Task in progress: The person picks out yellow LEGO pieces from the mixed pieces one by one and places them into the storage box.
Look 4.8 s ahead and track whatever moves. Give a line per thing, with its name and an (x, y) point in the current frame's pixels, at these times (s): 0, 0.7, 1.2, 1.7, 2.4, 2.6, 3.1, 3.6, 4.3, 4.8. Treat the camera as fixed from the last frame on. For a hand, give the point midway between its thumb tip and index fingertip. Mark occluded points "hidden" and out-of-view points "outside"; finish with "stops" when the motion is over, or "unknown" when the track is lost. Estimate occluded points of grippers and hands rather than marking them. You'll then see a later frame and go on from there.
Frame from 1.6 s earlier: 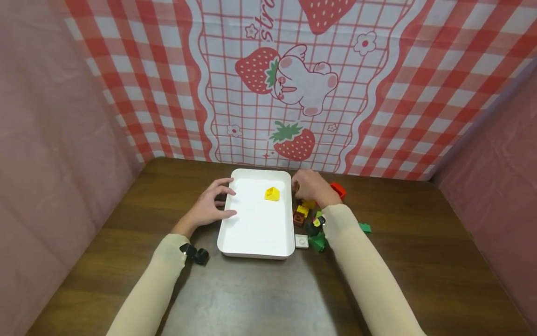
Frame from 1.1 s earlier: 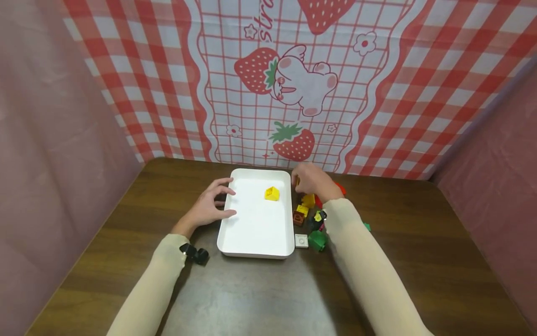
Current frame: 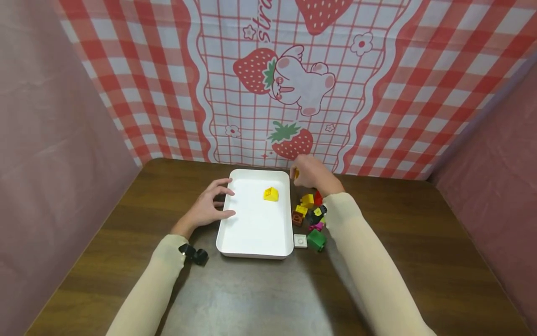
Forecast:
yellow square LEGO brick: (296, 174) (294, 174) (290, 175) (284, 177) (278, 180) (277, 181) (273, 184) (269, 185) (262, 186) (257, 190)
right hand: (297, 180) (294, 181) (290, 182) (284, 184) (278, 188) (277, 189) (275, 192) (271, 192) (265, 193) (260, 195)

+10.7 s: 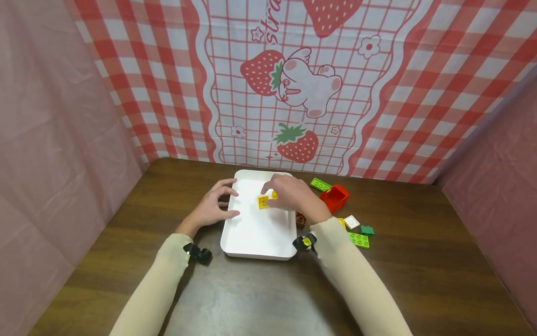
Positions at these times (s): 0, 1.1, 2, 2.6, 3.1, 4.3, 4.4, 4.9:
right hand: (269, 200) (295, 199) (313, 196) (311, 202) (310, 204) (311, 209) stops

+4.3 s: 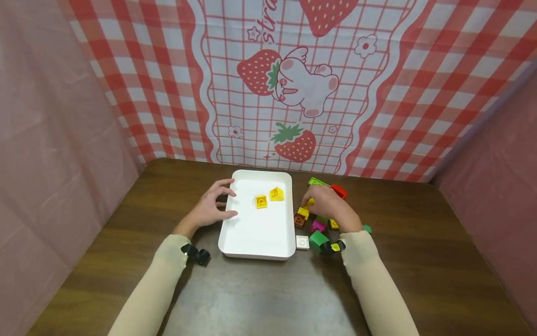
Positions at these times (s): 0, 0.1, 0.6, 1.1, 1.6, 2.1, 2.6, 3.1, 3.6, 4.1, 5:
right hand: (308, 208) (308, 208) (308, 210) (307, 211) (307, 211) (306, 212) (307, 210) (308, 204) (305, 203) (303, 201) (300, 201)

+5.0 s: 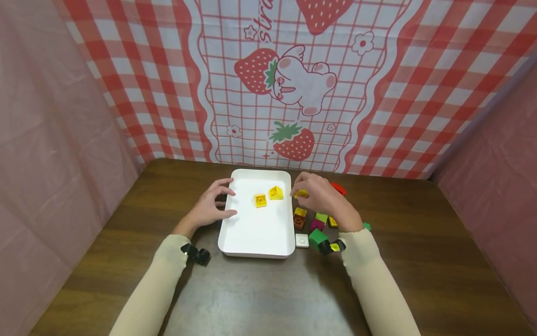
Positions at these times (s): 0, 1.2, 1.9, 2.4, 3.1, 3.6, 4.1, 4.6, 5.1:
yellow LEGO block: (301, 193) (289, 191) (275, 192) (274, 193) (277, 197) (275, 202) (274, 207) (274, 212) (273, 212)
right hand: (299, 199) (286, 197) (273, 198) (273, 198) (275, 203) (274, 208) (275, 214) (276, 221) (277, 222)

